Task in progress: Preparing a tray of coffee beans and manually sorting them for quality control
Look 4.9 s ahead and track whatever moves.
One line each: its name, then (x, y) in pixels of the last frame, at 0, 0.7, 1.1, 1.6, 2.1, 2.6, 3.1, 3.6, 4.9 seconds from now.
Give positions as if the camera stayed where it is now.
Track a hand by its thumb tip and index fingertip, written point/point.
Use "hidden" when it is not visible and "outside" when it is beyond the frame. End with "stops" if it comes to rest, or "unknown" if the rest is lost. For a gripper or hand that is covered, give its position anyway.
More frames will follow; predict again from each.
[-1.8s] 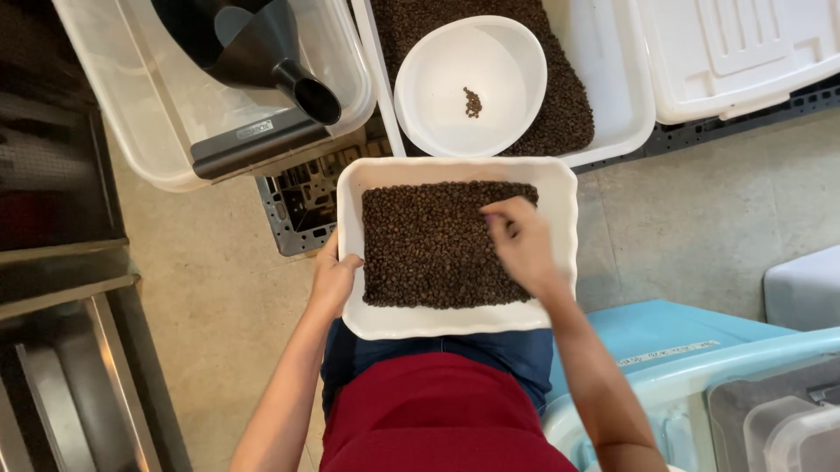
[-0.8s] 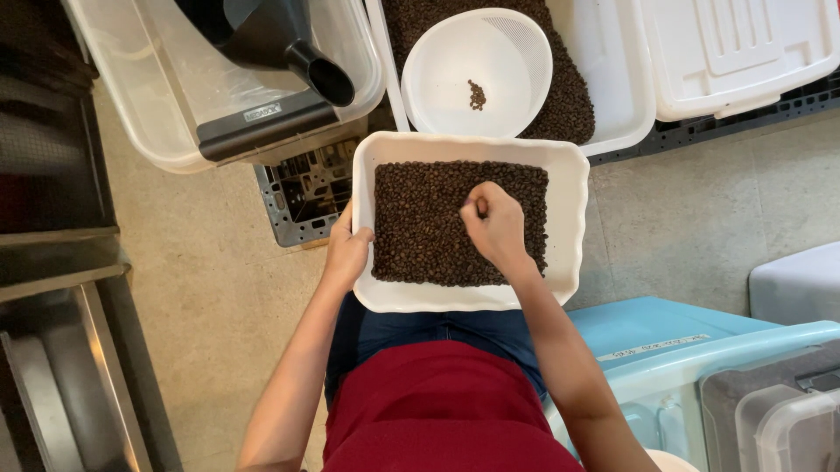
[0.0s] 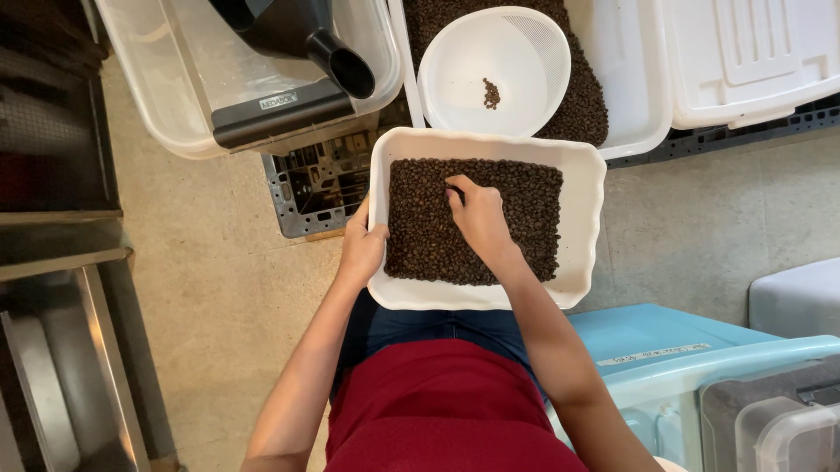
right hand: (455, 192)/(446, 185) (446, 231)/(437, 224) (462, 224)/(461, 234) (429, 201)/(418, 200) (431, 206)/(427, 207) (438, 196)/(425, 200) (424, 194)/(419, 195) (460, 176)/(451, 173) (438, 246)/(432, 242)

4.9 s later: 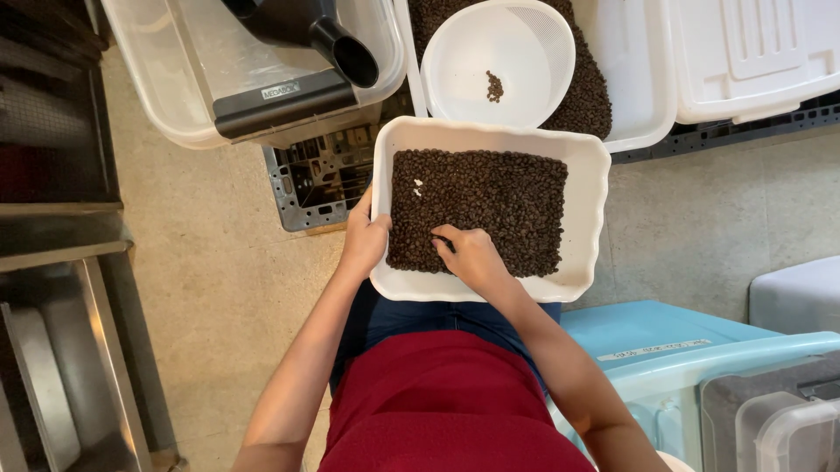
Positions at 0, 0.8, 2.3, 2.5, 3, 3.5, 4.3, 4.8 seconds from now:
single roasted coffee bean: hidden hidden hidden hidden (427, 214) (427, 214) (405, 182) (417, 185)
left hand: (388, 223)/(378, 176) (389, 223)/(380, 175) (386, 219)/(377, 176) (375, 208)/(355, 158) (405, 185)/(455, 169) (403, 187)/(454, 172) (377, 151)/(431, 137) (381, 155)/(444, 143)
right hand: (440, 241)/(434, 236) (436, 224)/(429, 219) (451, 212)/(442, 216) (452, 213)/(443, 215) (447, 210)/(431, 212) (446, 209)/(430, 208) (516, 35)/(503, 49) (442, 170)/(438, 165)

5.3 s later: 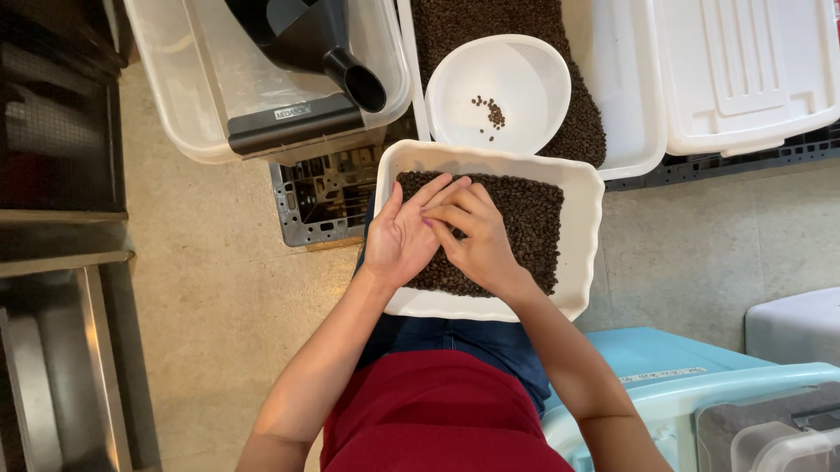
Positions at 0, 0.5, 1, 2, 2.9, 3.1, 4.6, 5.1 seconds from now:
left hand: (394, 183)/(452, 174) (400, 201)/(408, 182) (385, 219)/(394, 198) (380, 218)/(389, 198) (380, 220)/(389, 200) stops
right hand: (427, 215)/(421, 212) (523, 81)/(523, 84) (536, 205)/(524, 195) (451, 255)/(450, 226) (513, 235)/(507, 230) (494, 234)/(491, 231) (462, 264)/(450, 261) (452, 268)/(443, 260)

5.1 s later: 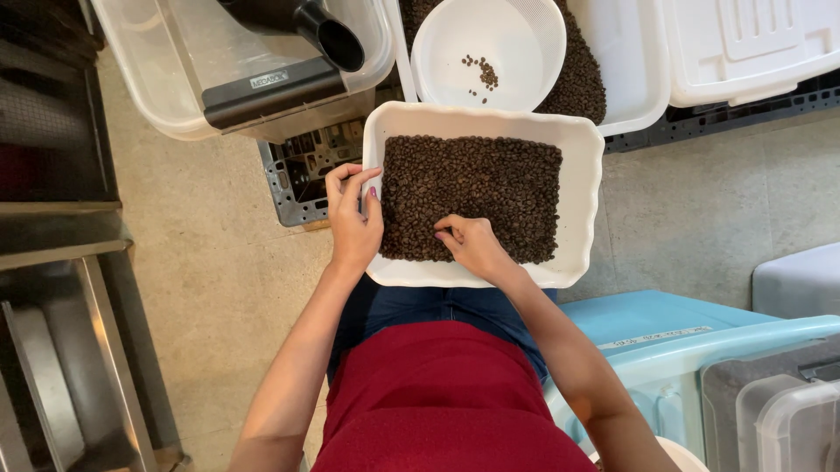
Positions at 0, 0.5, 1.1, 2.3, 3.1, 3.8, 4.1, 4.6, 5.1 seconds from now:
left hand: (368, 187)/(378, 172) (368, 188)/(378, 173) (367, 189)/(377, 174) (367, 189)/(377, 172) (367, 188)/(376, 172) (366, 188)/(375, 172) (367, 189)/(376, 173) (365, 186)/(374, 170) (365, 186)/(361, 159)
right hand: (445, 237)/(436, 229) (449, 237)/(443, 232) (461, 210)/(447, 213) (423, 221)/(415, 217) (429, 193)/(420, 192) (456, 208)/(443, 211) (441, 218)/(432, 215) (452, 207)/(444, 204) (458, 214)/(455, 210)

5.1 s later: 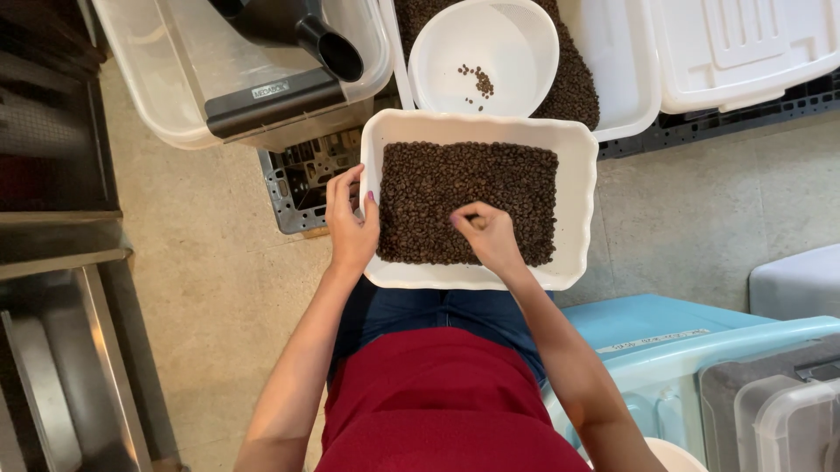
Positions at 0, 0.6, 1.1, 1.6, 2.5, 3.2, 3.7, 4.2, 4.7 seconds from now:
right hand: (456, 221)/(453, 217) (466, 194)/(457, 196) (533, 188)/(525, 179) (433, 227)/(422, 204) (451, 185)/(445, 183) (434, 206)/(427, 201) (441, 200)/(427, 199) (449, 194)/(444, 199) (456, 202)/(452, 208)

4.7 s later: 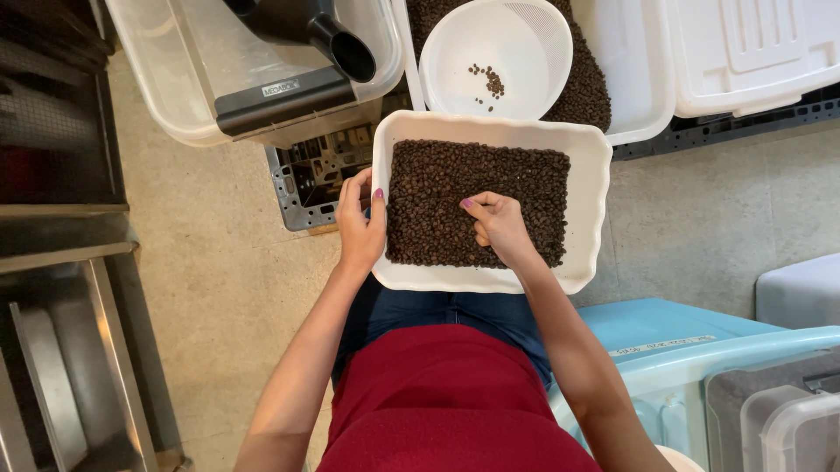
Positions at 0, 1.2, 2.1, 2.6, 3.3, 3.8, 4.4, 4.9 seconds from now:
right hand: (464, 203)/(460, 208) (423, 216)/(415, 209) (430, 214)/(418, 206) (523, 206)/(519, 196) (467, 215)/(459, 212) (481, 261)/(472, 258) (484, 231)/(480, 244) (439, 250)/(427, 249)

